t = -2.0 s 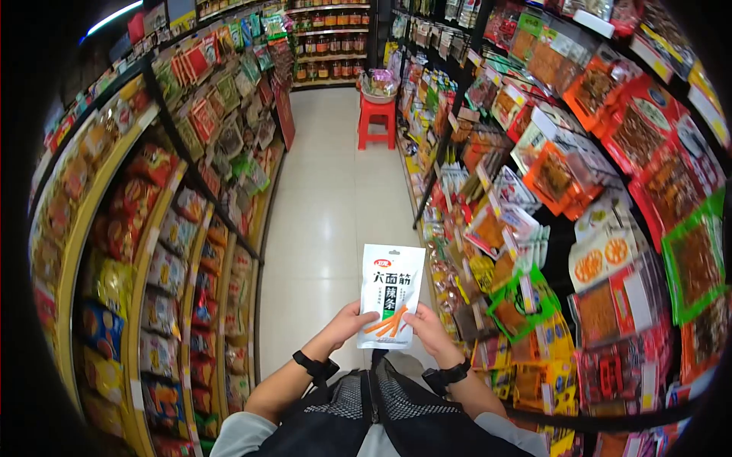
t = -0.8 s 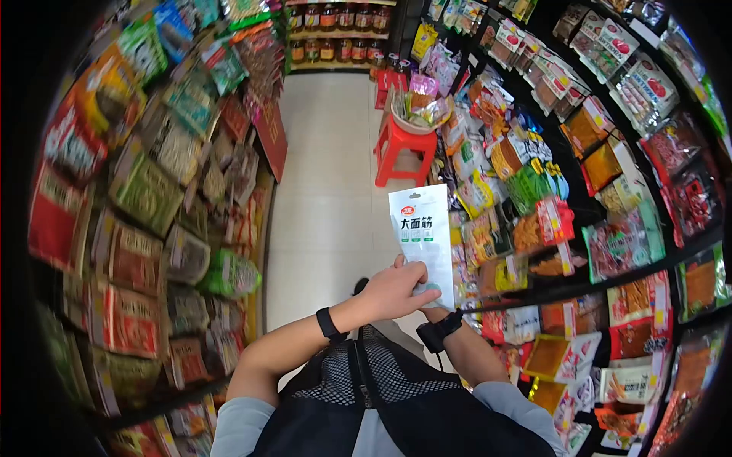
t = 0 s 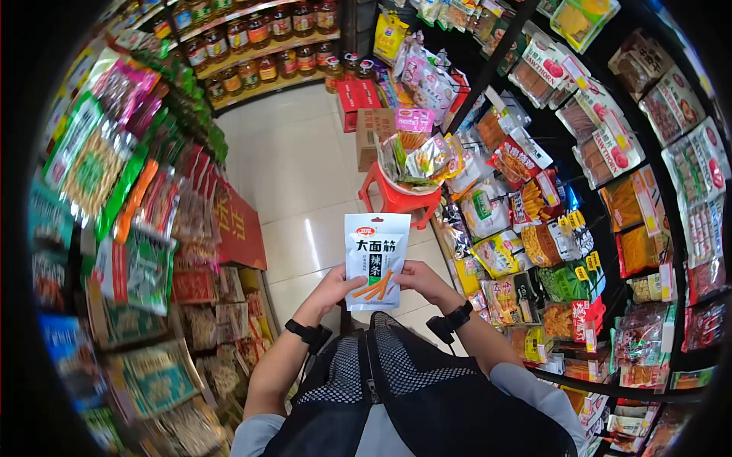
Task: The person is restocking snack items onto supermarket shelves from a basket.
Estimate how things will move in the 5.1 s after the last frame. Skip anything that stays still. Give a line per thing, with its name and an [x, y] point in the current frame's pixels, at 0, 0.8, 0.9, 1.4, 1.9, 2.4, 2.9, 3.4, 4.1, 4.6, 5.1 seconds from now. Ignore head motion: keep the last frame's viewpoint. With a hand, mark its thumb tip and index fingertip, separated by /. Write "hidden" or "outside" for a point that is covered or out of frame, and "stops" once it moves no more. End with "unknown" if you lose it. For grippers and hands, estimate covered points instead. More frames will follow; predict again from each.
white spicy gluten strip packet: [375, 262] [452, 90] [462, 83] [464, 93] [448, 102] [460, 104] stops
silver and yellow snack packet: [426, 159] [426, 159] [426, 159] [426, 159] [426, 159] [431, 158] [433, 160] [423, 150] [428, 143] [419, 144] [426, 146]
left hand: [365, 282]/[369, 272] [396, 163]/[407, 161] [407, 149]/[418, 148] [425, 137]/[427, 138] [408, 140]/[413, 142] [423, 135]/[430, 140] [436, 140]/[436, 141] [426, 127]/[426, 129] [429, 126]/[429, 129] [419, 127]/[423, 132] [433, 143]/[439, 143]
right hand: [394, 278]/[386, 273] [418, 172]/[415, 168] [425, 163]/[423, 163] [438, 147]/[437, 149] [411, 159]/[416, 155] [439, 159]/[441, 159] [442, 155]/[445, 160] [434, 148]/[435, 151] [440, 141]/[438, 141] [434, 148]/[438, 154] [437, 157]/[439, 159]

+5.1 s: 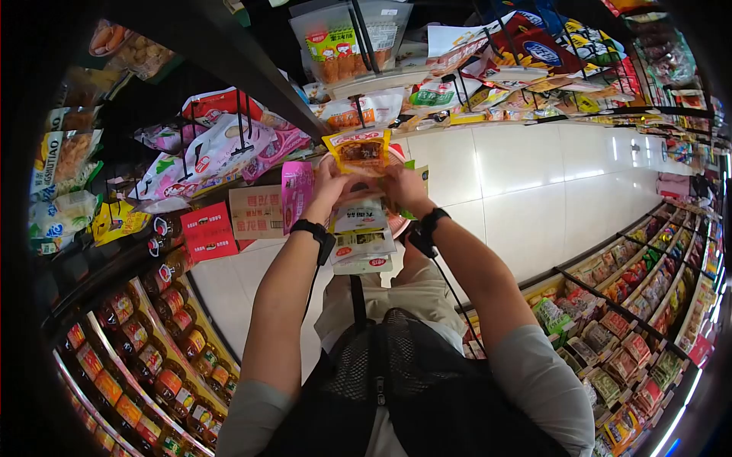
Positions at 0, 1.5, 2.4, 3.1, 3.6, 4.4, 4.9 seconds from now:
yellow dried tofu packet: [360, 153] [642, 297] [684, 229] [695, 211] [698, 196] [701, 188] [702, 173]
left hand: [345, 173]/[338, 157] [619, 276]/[619, 272] [669, 221]/[668, 220] [685, 204]/[684, 204] [687, 191]/[687, 192] [694, 183]/[693, 184] [695, 170]/[695, 170]
right hand: [385, 179]/[385, 173] [622, 291]/[620, 282] [668, 236]/[667, 233] [684, 215]/[683, 213] [691, 202]/[691, 201] [695, 191]/[694, 190] [698, 177]/[697, 175]

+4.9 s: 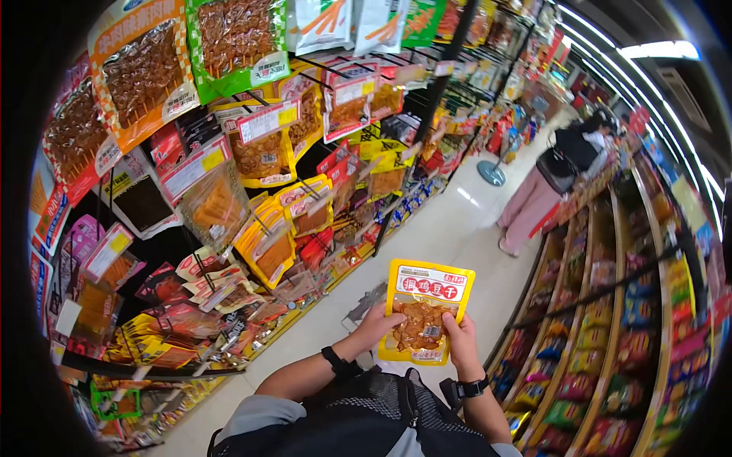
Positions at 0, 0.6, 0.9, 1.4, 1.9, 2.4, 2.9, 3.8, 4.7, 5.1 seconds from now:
yellow dried tofu packet: [423, 313] [374, 207] [343, 192] [307, 172] [287, 158] [285, 164] [285, 160] [290, 164] [258, 141] [257, 143]
left hand: [403, 318]/[410, 310] [361, 219]/[360, 213] [334, 205]/[317, 192] [279, 164]/[264, 141] [279, 152]/[271, 129] [277, 155]/[268, 134] [276, 160]/[275, 139] [280, 153]/[269, 130] [277, 134]/[264, 106] [333, 186]/[332, 173]
right hand: [446, 315]/[442, 307] [396, 199]/[388, 195] [366, 176]/[355, 174] [325, 163]/[314, 163] [310, 151]/[299, 149] [310, 155]/[299, 153] [307, 150]/[294, 148] [309, 153]/[298, 149] [280, 129]/[270, 136] [341, 140]/[329, 131]

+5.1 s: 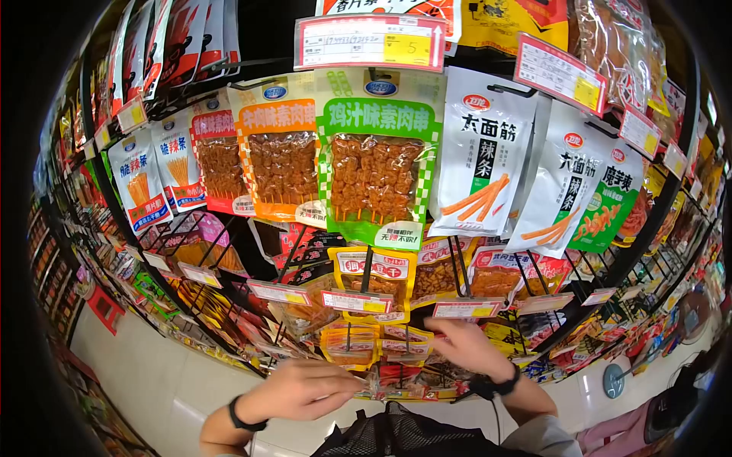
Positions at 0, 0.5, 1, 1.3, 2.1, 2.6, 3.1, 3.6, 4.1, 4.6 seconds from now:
green vegetarian skewer packet: [376, 161] [376, 161] [377, 161] [378, 161] [354, 231] [255, 379] [178, 412] [128, 417] [89, 372] [77, 349]
left hand: [350, 397]/[359, 388] [322, 163]/[315, 151] [329, 168]/[318, 173] [326, 170]/[320, 175] [257, 207]/[297, 184] [223, 393]/[231, 380] [175, 431]/[182, 430] [126, 429]/[128, 425] [89, 383]/[90, 381] [75, 356]/[76, 354]
right hand: [432, 340]/[431, 323] [437, 230]/[442, 192] [415, 196]/[434, 173] [414, 185]/[424, 183] [425, 229]/[391, 211] [296, 404]/[307, 396] [176, 403]/[180, 403] [127, 406]/[129, 409] [90, 363]/[92, 367] [78, 342]/[79, 344]

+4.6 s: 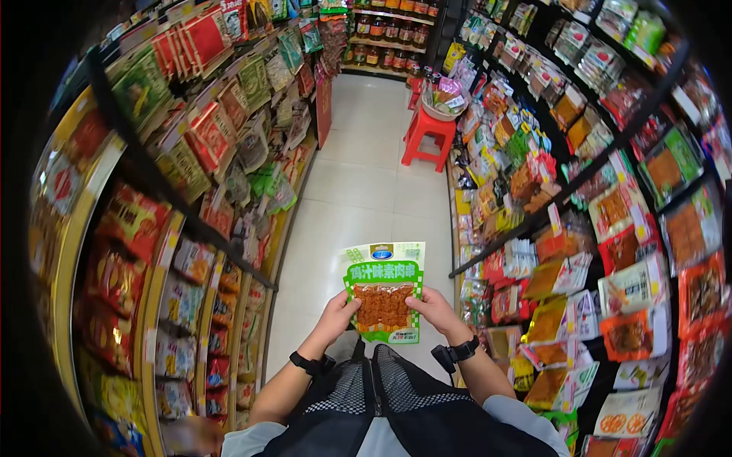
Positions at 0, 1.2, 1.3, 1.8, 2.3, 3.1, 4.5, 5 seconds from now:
green vegetarian skewer packet: [384, 294] [407, 82] [405, 78] [415, 59] [437, 60] [445, 87] [446, 81] [442, 76]
pink spicy noodle snack packet: hidden [449, 91] [449, 91] [449, 91] [449, 91] [449, 91] [449, 91] [450, 71]
left hand: [359, 300]/[366, 290] [395, 88]/[396, 88] [393, 83]/[394, 83] [403, 61]/[406, 63] [430, 58]/[432, 60] [442, 86]/[444, 88] [441, 87]/[440, 90] [448, 62]/[450, 65]
right hand: [406, 300]/[400, 294] [419, 88]/[415, 89] [415, 83]/[412, 84] [420, 62]/[419, 64] [438, 65]/[439, 68] [443, 93]/[445, 96] [440, 80]/[441, 84] [447, 77]/[456, 83]

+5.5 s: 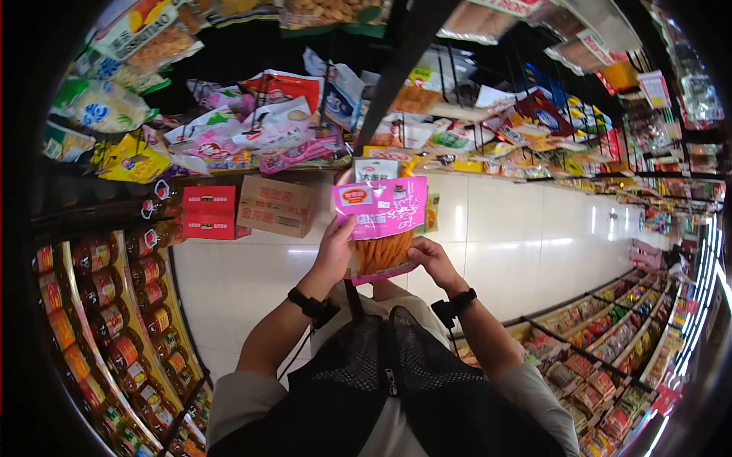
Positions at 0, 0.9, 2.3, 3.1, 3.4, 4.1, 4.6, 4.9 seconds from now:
pink spicy noodle snack packet: [381, 227] [550, 294] [628, 252] [652, 250] [660, 247] [668, 232] [676, 206] [679, 200]
left hand: [351, 217]/[360, 209] [544, 301]/[540, 296] [628, 253]/[626, 252] [651, 249]/[650, 249] [659, 246]/[657, 245] [668, 234]/[667, 231] [680, 208]/[680, 204] [684, 200]/[684, 197]
right hand: [410, 251]/[407, 250] [548, 313]/[545, 315] [623, 265]/[621, 263] [650, 259]/[649, 258] [658, 255]/[657, 254] [666, 239]/[665, 238] [674, 213]/[674, 212] [677, 205]/[676, 203]

